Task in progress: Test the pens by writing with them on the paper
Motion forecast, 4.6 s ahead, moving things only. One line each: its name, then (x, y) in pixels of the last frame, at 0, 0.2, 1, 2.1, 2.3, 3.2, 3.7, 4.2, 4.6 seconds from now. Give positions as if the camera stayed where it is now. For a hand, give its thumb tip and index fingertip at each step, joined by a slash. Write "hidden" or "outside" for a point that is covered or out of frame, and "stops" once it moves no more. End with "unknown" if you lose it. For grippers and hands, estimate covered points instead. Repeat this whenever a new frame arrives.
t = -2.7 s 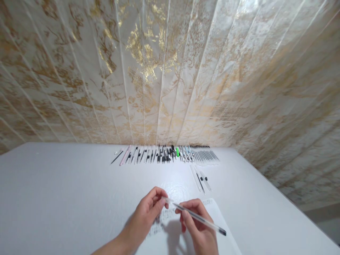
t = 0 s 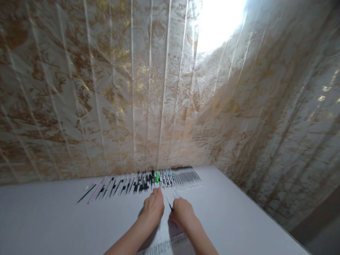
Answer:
clear pen with black end: (163, 202) (150, 210) (145, 207) (143, 200) (144, 201) (144, 202) (145, 204) (146, 206) (148, 206)
black ink refill: (171, 206) (170, 203) (157, 194) hidden hidden hidden hidden hidden hidden
left hand: (158, 202)/(162, 196) (142, 212)/(150, 211) (145, 208)/(149, 209) (140, 202)/(149, 201) (140, 203)/(148, 205) (142, 206)/(149, 205) (142, 207)/(149, 207) stops
right hand: (176, 214)/(173, 212) (171, 205)/(171, 205) (157, 192)/(161, 197) (158, 199)/(151, 191) (157, 202)/(157, 203) (156, 194)/(160, 207) (155, 197)/(160, 205) (156, 194)/(163, 211) (158, 194)/(163, 207)

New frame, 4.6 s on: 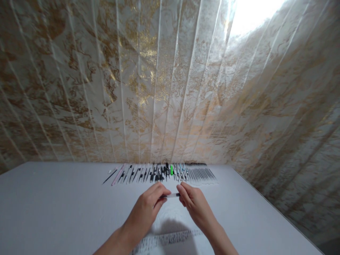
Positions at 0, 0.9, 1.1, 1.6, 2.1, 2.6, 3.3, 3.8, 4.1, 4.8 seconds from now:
clear pen with black end: (168, 196) (184, 197) (221, 182) outside (177, 251) outside outside outside outside (187, 243)
black pen end plug: (178, 195) (193, 177) (240, 170) outside (195, 250) outside outside outside outside outside
clear pen cap: hidden hidden (190, 190) (173, 192) (151, 216) (148, 215) (149, 214) (150, 214) (150, 214) (151, 218)
left hand: (164, 198)/(171, 199) (176, 186)/(180, 190) (190, 196)/(192, 191) (177, 197)/(178, 196) (153, 215)/(155, 219) (151, 211)/(153, 217) (151, 211)/(153, 214) (151, 210)/(153, 214) (151, 211)/(154, 214) (152, 215)/(154, 217)
right hand: (178, 186)/(183, 200) (177, 199)/(178, 209) (210, 181)/(205, 193) (185, 249)/outside (156, 253)/(159, 254) outside outside outside outside (174, 229)/(170, 227)

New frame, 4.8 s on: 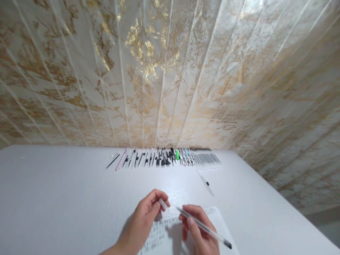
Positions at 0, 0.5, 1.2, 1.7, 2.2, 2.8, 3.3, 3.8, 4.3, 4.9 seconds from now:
clear pen with black end: (203, 227) (194, 223) (229, 181) (219, 157) stops
clear pen with black end: (208, 187) (208, 187) (208, 187) (208, 187) (208, 187) (198, 182) (193, 177) (172, 182) (172, 180) (173, 179)
black ink refill: hidden hidden hidden hidden hidden hidden (194, 183) (178, 177) (192, 161) (186, 166)
black pen end plug: (228, 244) (218, 237) (232, 157) hidden hidden hidden hidden hidden hidden hidden
clear pen cap: (164, 204) (170, 210) (228, 200) hidden hidden hidden hidden hidden hidden hidden
left hand: (164, 201)/(167, 202) (171, 211)/(176, 211) (188, 245)/(187, 222) unknown
right hand: (191, 214)/(185, 212) (182, 219)/(178, 219) (227, 181)/(224, 187) (218, 155)/(220, 156) (213, 166)/(215, 168) (191, 177)/(192, 171) (184, 174)/(187, 178) (171, 178)/(171, 179) (195, 160)/(196, 163) (189, 162)/(189, 165)

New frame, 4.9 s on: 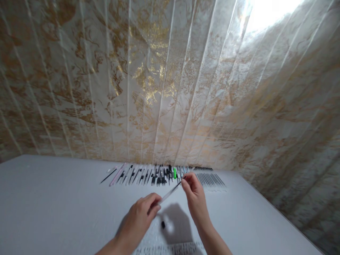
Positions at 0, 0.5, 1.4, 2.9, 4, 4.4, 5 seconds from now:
clear pen with black end: (165, 198) (155, 190) (160, 190) (163, 192) (165, 196) (164, 198) (164, 199)
black pen end plug: (163, 225) (152, 231) (181, 181) (178, 184) hidden hidden hidden
left hand: (158, 207)/(161, 208) (156, 196)/(156, 197) (157, 197)/(159, 194) (157, 199)/(161, 197) (158, 203)/(164, 199) stops
right hand: (182, 179)/(183, 182) (157, 234)/(156, 227) (182, 182)/(181, 181) (181, 186)/(175, 185) (179, 186)/(182, 196) (178, 188)/(182, 194) (177, 186)/(185, 200)

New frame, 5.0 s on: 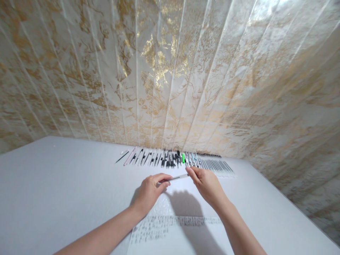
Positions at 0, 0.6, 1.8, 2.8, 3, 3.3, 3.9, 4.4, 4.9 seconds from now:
clear pen with black end: (175, 178) (175, 178) (183, 179) (189, 203) (191, 224) (192, 221) stops
black pen end plug: hidden hidden (207, 173) (207, 198) (214, 233) (212, 220) (210, 224) stops
clear pen cap: hidden hidden (176, 193) (169, 185) (170, 184) (173, 185) stops
left hand: (168, 183)/(173, 181) (168, 184)/(174, 181) (167, 169)/(183, 186) (170, 181)/(168, 194) (171, 181)/(170, 193) (174, 183)/(172, 194) stops
right hand: (187, 168)/(195, 181) (187, 169)/(193, 178) (183, 166)/(174, 178) (173, 206)/(176, 213) (173, 218)/(174, 224) (173, 219)/(176, 229) stops

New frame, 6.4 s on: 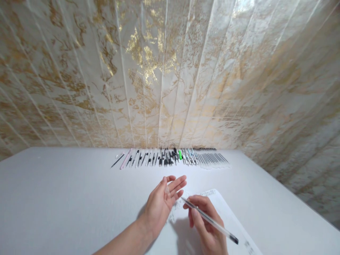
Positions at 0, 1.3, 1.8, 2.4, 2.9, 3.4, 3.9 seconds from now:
clear pen with black end: (209, 220) (207, 205) (230, 151) (227, 157) stops
black pen end plug: (234, 239) (230, 210) (225, 144) hidden hidden hidden hidden
clear pen cap: (168, 190) (188, 201) hidden hidden hidden hidden hidden
white paper with handwriting: (199, 227) (199, 227) (194, 206) (190, 216) stops
pale pink pen barrel: (125, 159) (125, 159) (125, 159) (125, 159) (123, 157) (120, 154) (118, 152)
left hand: (168, 177)/(173, 180) (183, 189)/(195, 196) (199, 217)/(209, 212) (194, 217)/(202, 205) (122, 156)/(122, 152) (121, 156)/(117, 152) (125, 155)/(123, 154)
right hand: (194, 208)/(189, 204) (198, 206)/(193, 206) (230, 151)/(231, 156) (217, 163)/(213, 160) (185, 199)/(178, 200) (190, 204)/(180, 203) (191, 203)/(181, 203)

